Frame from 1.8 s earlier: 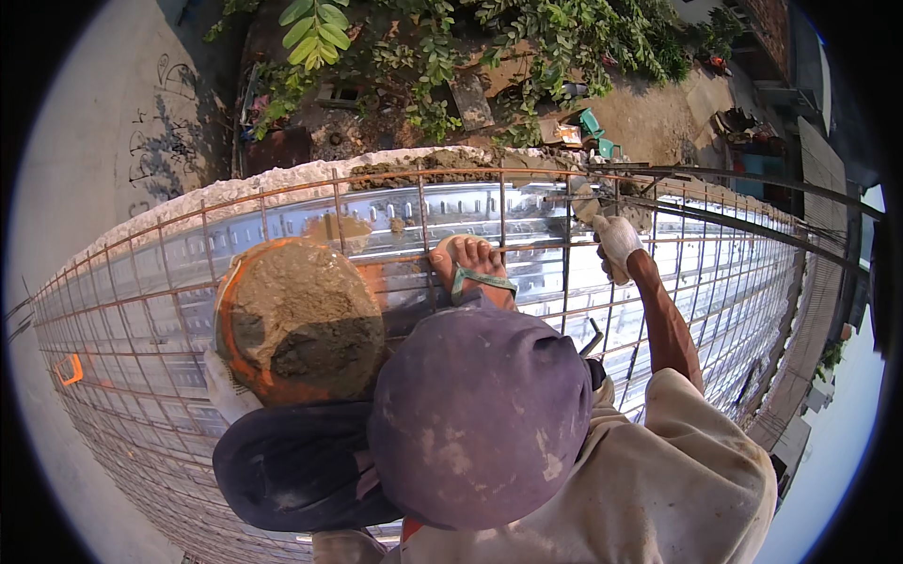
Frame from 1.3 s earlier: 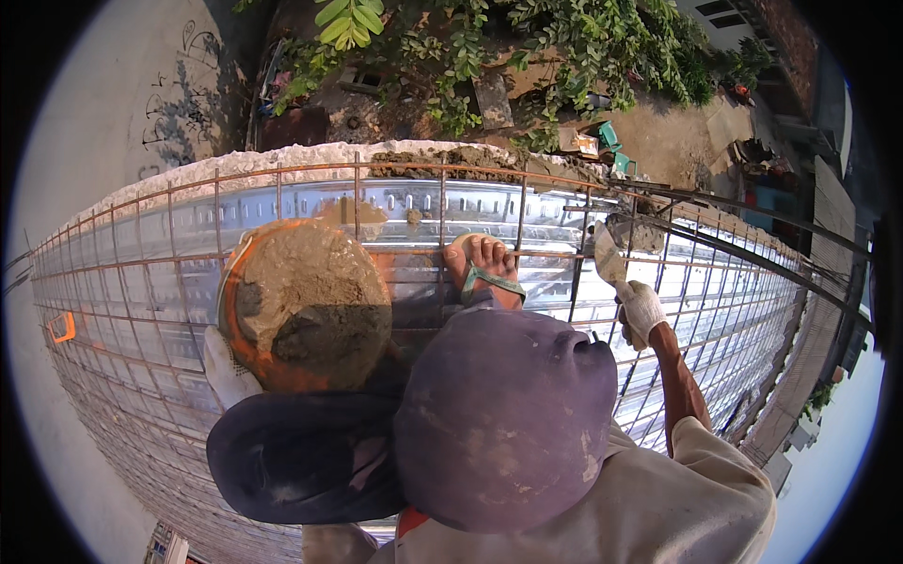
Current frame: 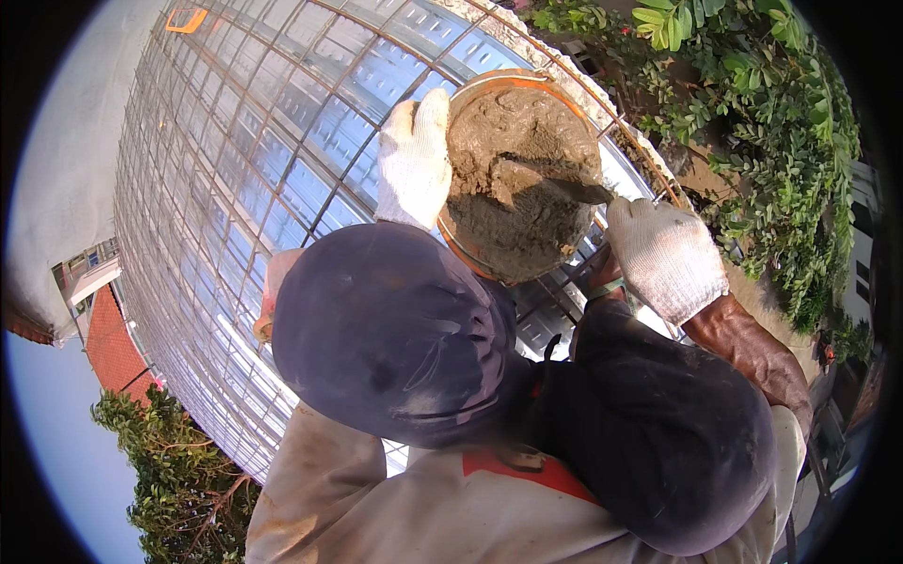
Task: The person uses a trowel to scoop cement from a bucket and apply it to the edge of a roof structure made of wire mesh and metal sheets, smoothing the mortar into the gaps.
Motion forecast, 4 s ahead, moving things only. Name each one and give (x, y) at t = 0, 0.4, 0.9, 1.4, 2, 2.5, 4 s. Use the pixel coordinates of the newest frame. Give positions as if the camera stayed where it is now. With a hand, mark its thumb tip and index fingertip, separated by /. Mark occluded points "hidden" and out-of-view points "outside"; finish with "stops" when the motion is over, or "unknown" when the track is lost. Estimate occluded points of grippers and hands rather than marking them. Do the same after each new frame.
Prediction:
orange cement bucket: (518, 176) (498, 178) (493, 174) (495, 173) (482, 175) (482, 177) (474, 176)
pointed metal trowel: (550, 185) (502, 231) (544, 223) (701, 229) (668, 255) (673, 211) (678, 217)
left hand: (442, 120)/(433, 99) (396, 99)/(410, 119) (391, 100)/(408, 117) (393, 98)/(409, 115) (380, 98)/(382, 114) (383, 99)/(392, 114) (373, 114)/(387, 123)
right hand: (622, 241)/(631, 221) (578, 273)/(586, 258) (608, 280)/(605, 261) (716, 270)/(722, 264) (664, 288)/(649, 298) (673, 239)/(661, 254) (683, 232)/(668, 242)

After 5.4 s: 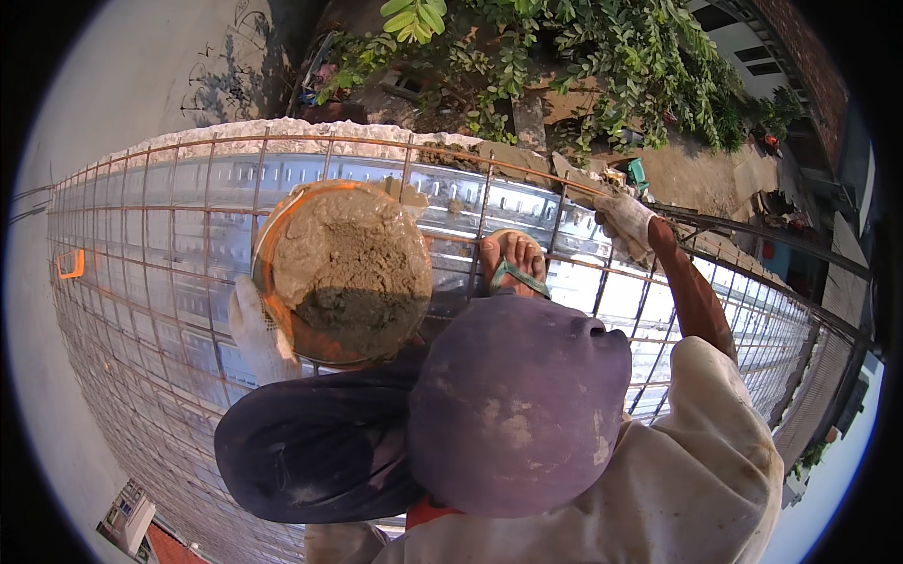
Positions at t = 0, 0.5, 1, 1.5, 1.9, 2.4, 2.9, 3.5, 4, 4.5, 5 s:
orange cement bucket: (343, 274) (345, 271) (351, 267) (349, 267) (347, 266) (346, 270) (352, 264) (346, 269) (344, 269) (374, 250) (348, 266)
pointed metal trowel: (580, 185) (587, 221) (496, 209) (402, 268) (384, 295) (456, 89) (456, 136) (484, 190) (440, 159) (507, 148) (451, 155)
left hand: (238, 280)/(255, 276) (241, 277)/(258, 275) (265, 262)/(267, 250) (269, 250)/(277, 256) (271, 263)/(260, 251) (244, 269)/(262, 265) (247, 255)/(260, 258) (267, 290)/(253, 257) (263, 295)/(246, 263) (271, 251)/(283, 244) (259, 270)/(260, 264)
right hand: (601, 197)/(603, 217) (602, 239)/(614, 258) (551, 248)/(560, 236) (452, 280)/(461, 265) (459, 303)/(453, 284) (510, 139)/(511, 129) (507, 160)/(510, 154) (522, 219)/(535, 232) (457, 188)/(455, 204) (516, 179)/(522, 178) (458, 162)/(460, 177)

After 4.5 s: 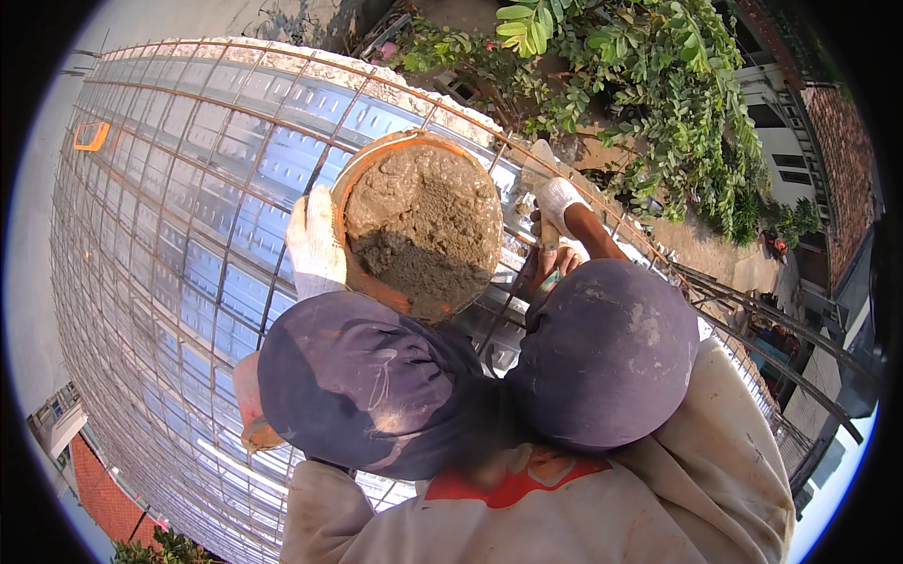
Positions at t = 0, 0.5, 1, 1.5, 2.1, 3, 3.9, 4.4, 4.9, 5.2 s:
orange cement bucket: (418, 224) (389, 232) (396, 231) (415, 224) (408, 229) (391, 230) (397, 229) (397, 229) (396, 229) (382, 233)
pointed metal trowel: (539, 169) (500, 160) (496, 195) (478, 198) (491, 239) (582, 155) (551, 187) (553, 217) (538, 177) (562, 217)
left hand: (315, 195)/(322, 194) (297, 210)/(293, 207) (297, 203)/(304, 207) (336, 201)/(330, 181) (324, 192)/(315, 192) (291, 200)/(295, 203) (296, 191)/(305, 203) unknown
right hand: (540, 199)/(544, 199) (503, 168)/(502, 181) (512, 221)/(515, 238) (546, 230)/(552, 221) (523, 252)/(527, 240) (603, 206)/(610, 206) (566, 216)/(568, 231) (576, 237)/(584, 253) (547, 207)/(559, 219) (579, 235)/(584, 243)

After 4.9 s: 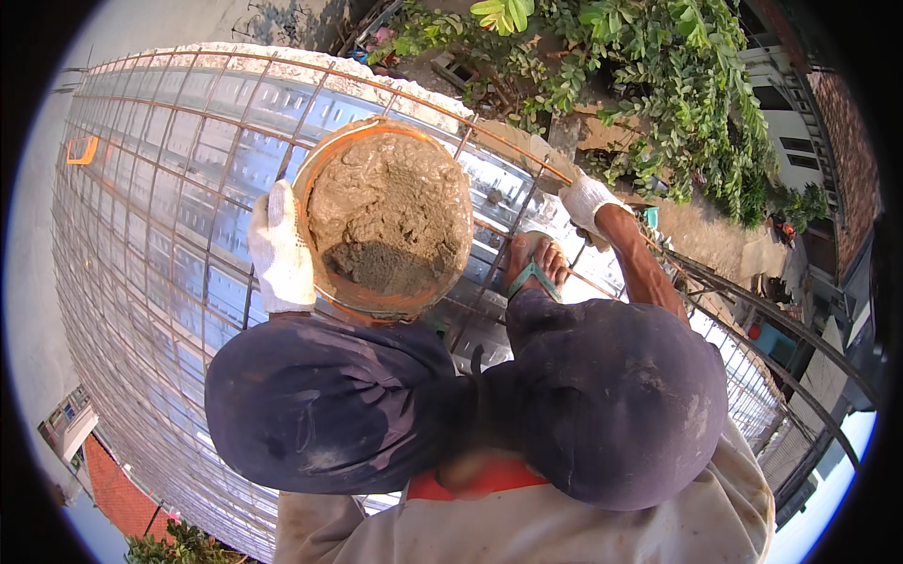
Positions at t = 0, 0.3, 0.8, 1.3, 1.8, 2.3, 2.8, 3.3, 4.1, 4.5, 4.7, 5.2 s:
orange cement bucket: (384, 219) (371, 222) (392, 216) (394, 221) (393, 216) (365, 231) (358, 237) (358, 236) (361, 237) (359, 239) (360, 239) (382, 212)
pointed metal trowel: (553, 166) (576, 211) (519, 194) (413, 177) (411, 255) (475, 91) (503, 70) (456, 112) (453, 109) (500, 136) (530, 155) (465, 151)
left hand: (274, 183)/(294, 191) (263, 196)/(280, 202) (312, 178)/(317, 181) (319, 183)/(321, 174) (299, 209)/(292, 180) (253, 225)/(270, 225) (246, 231)/(267, 233) (247, 229)/(266, 231) (249, 231)/(267, 237) (247, 234)/(265, 239) (247, 232)/(266, 232) (284, 187)/(284, 191)
right hand: (561, 199)/(574, 213) (593, 233)/(599, 241) (588, 237)/(589, 223) (457, 182)/(460, 167) (471, 278)/(481, 264) (535, 146)/(532, 142) (540, 110)/(541, 101) (486, 113)/(500, 116) (478, 112)/(491, 108) (517, 137)/(524, 136) (558, 146)/(568, 145) (546, 153)/(542, 140)

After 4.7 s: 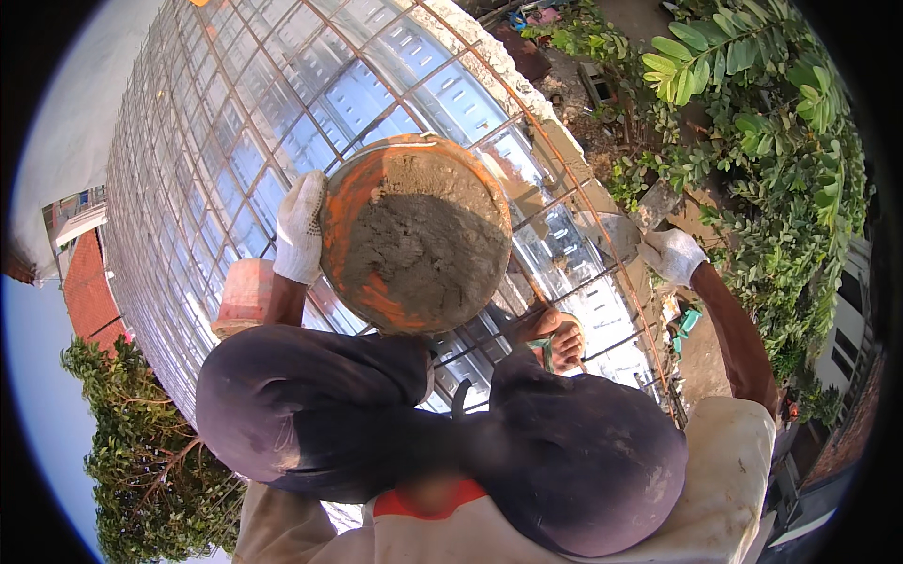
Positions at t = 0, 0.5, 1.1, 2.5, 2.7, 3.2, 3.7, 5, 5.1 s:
orange cement bucket: (415, 234) (446, 231) (457, 236) (454, 239) (443, 231) (419, 234) stops
pointed metal trowel: (615, 235) (556, 220) (555, 257) (464, 298) (453, 276) (580, 66) (582, 104) (518, 101) (521, 89)
left hand: (311, 174)/(331, 179) (364, 160)/(365, 155) (391, 145)/(396, 162) (365, 172)/(369, 171) (340, 163)/(359, 166) (315, 181)/(334, 187) (314, 183)/(334, 194) (313, 186)/(329, 202) (314, 186)/(331, 201)
right hand: (645, 245)/(654, 249) (625, 274)/(629, 260) (607, 300)/(620, 287) (499, 343)/(517, 335) (510, 334)/(520, 323) (590, 147)/(603, 151) (612, 130)/(616, 141) (556, 111)/(569, 110) (544, 100)/(556, 99)

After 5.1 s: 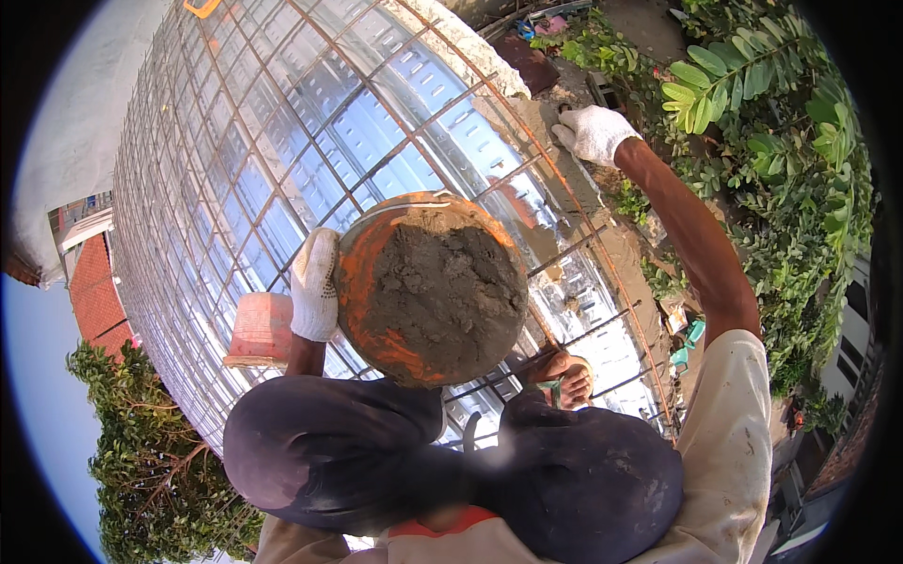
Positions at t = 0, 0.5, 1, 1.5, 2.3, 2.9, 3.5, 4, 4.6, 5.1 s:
orange cement bucket: (430, 288) (433, 286) (452, 296) (457, 315) (460, 311) (457, 293) (441, 289) (437, 294) (437, 295) (448, 287)
pointed metal trowel: (536, 120) (616, 233) (602, 252) (568, 311) (507, 321) (469, 356) (561, 33) (542, 77) (531, 109) (619, 161)
left hand: (325, 235)/(342, 248) (324, 231)/(343, 244) (371, 236)/(375, 226) (404, 239)/(406, 234) (401, 229)/(407, 233) (355, 249)/(357, 232) (332, 240)/(353, 243) (341, 252)/(350, 258) (344, 262)/(347, 258) (351, 248)/(357, 241)
right hand: (560, 132)/(571, 130) (632, 229)/(640, 229) (656, 314)/(662, 299) (625, 351)/(635, 341) (540, 353)/(551, 343) (512, 400)/(527, 388) (566, 108)/(577, 104) (568, 102)/(576, 117) (547, 121)/(561, 128) (648, 204)/(653, 201)

